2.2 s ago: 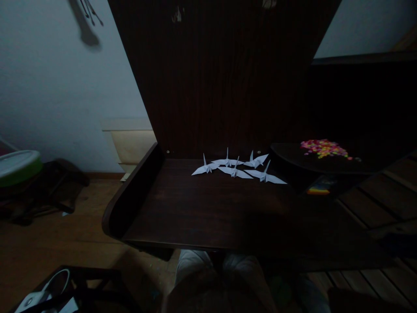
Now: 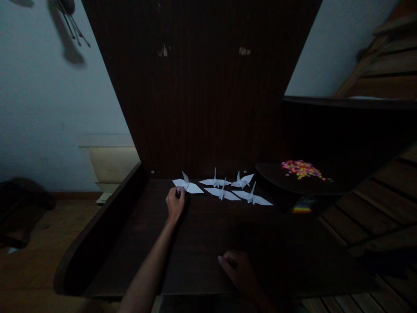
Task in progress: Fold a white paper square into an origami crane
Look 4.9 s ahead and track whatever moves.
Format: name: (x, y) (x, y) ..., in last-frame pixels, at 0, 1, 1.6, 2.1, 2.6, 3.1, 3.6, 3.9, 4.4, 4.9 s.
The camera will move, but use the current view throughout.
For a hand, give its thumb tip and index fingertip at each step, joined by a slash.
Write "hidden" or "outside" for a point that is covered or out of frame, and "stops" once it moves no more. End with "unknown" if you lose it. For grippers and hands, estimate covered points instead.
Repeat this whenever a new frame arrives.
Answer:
white paper origami crane: (187, 186) (190, 187) (191, 191) (205, 199) (206, 203) (208, 202) (207, 201) (208, 203) (212, 206) (211, 207)
left hand: (183, 189)/(183, 190) (189, 194)/(186, 194) (190, 196)/(188, 194) (200, 198)/(200, 198) (201, 200)/(200, 196) (203, 198)/(202, 200) (202, 197)/(201, 198) (203, 199)/(203, 201) (206, 201)/(205, 203) (210, 204)/(206, 202)
right hand: (219, 256)/(227, 270) (204, 215)/(201, 217) (212, 215)/(208, 212) (219, 203)/(216, 201) (213, 210)/(211, 211) (214, 209)/(212, 209) (210, 212)/(213, 217) (215, 204)/(216, 209) (218, 203)/(220, 205) (214, 208)/(217, 208)

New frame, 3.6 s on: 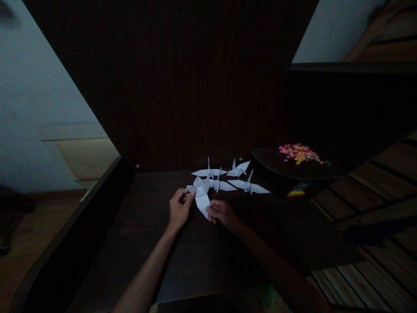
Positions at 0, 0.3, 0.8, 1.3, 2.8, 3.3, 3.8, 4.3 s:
white paper origami crane: (201, 194) (202, 196) (206, 199) (205, 200) (205, 199) (208, 201) (208, 204) (208, 201)
left hand: (195, 193)/(194, 194) (196, 195)/(196, 196) (200, 197)/(198, 199) (205, 200)/(200, 197) (198, 195)/(199, 194) (201, 200)/(203, 195) (205, 212)/(208, 200) (206, 207)/(202, 193)
right hand: (205, 209)/(209, 213) (210, 199)/(211, 203) (213, 198)/(216, 200) (209, 203)/(212, 203) (217, 198)/(217, 197) (219, 200)/(221, 193) (217, 198)/(217, 193) (216, 197)/(212, 202)

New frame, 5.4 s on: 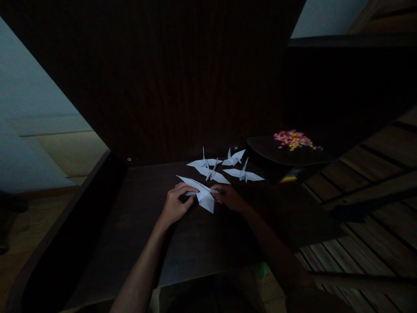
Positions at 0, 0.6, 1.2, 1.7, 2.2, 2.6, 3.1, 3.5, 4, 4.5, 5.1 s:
left hand: (195, 195)/(199, 193) (190, 192)/(193, 192) (182, 195)/(195, 188) (183, 193)/(195, 191) (195, 191)/(190, 188) (201, 192)/(194, 191) (205, 196)/(197, 190) (203, 197)/(198, 189) (201, 197)/(199, 191) (196, 193)/(192, 186) (199, 193)/(197, 193)
right hand: (210, 195)/(208, 196) (211, 194)/(207, 194) (214, 192)/(210, 189) (210, 196)/(205, 188) (205, 198)/(209, 187) (206, 193)/(209, 190) (209, 194)/(204, 193) (209, 197)/(202, 195) (208, 200)/(201, 198) (209, 195)/(204, 192) (213, 193)/(212, 188)

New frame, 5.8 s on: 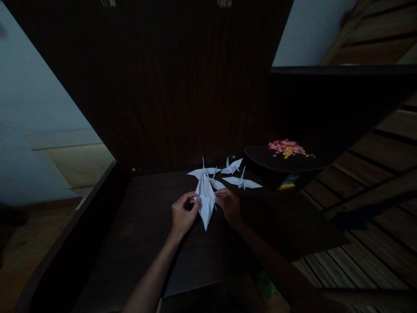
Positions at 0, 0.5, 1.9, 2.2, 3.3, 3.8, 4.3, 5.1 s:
white paper origami crane: (206, 199) (205, 199) (199, 203) (198, 201) (192, 201) (196, 200) (199, 196) (206, 193)
left hand: (199, 200)/(198, 197) (196, 197)/(196, 197) (190, 200)/(190, 200) (189, 199)/(188, 200) (192, 196)/(187, 195) (199, 199)/(192, 197) (200, 201)/(194, 196) (206, 205)/(203, 200)
right hand: (216, 198)/(215, 196) (217, 199)/(216, 193) (207, 211)/(205, 206) (203, 213)/(203, 207) (208, 215)/(201, 206) (203, 207)/(202, 202) (211, 198)/(207, 190) (217, 196)/(215, 190)

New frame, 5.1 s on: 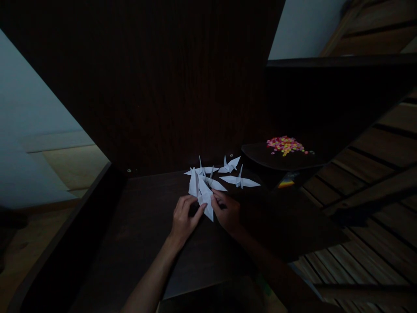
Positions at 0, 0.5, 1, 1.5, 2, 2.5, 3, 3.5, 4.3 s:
left hand: (202, 206)/(199, 201) (196, 202)/(194, 196) (194, 203)/(192, 191) (188, 200)/(182, 187) (190, 199)/(192, 194) (191, 199)/(191, 196) (187, 197)/(186, 198) (188, 197)/(187, 199) (184, 196)/(183, 200)
right hand: (213, 197)/(211, 190) (210, 200)/(207, 195) (207, 203)/(203, 199) (209, 201)/(206, 198) (210, 200)/(210, 194) (207, 205)/(202, 204) (208, 204)/(203, 202) (205, 206)/(200, 206) (208, 201)/(202, 197)

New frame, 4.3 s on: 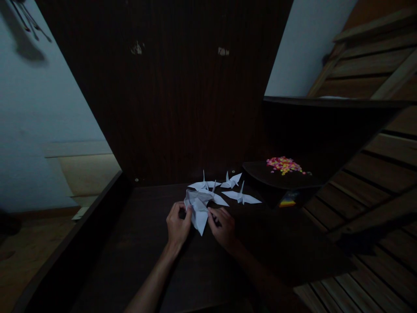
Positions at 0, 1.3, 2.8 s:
white paper origami crane: (198, 207) (203, 212) (193, 224)
left hand: (189, 207)/(187, 211) (189, 216)/(186, 222) (169, 223)/(169, 220)
right hand: (211, 214)/(206, 209) (215, 206)/(213, 206) (211, 214)/(211, 221)

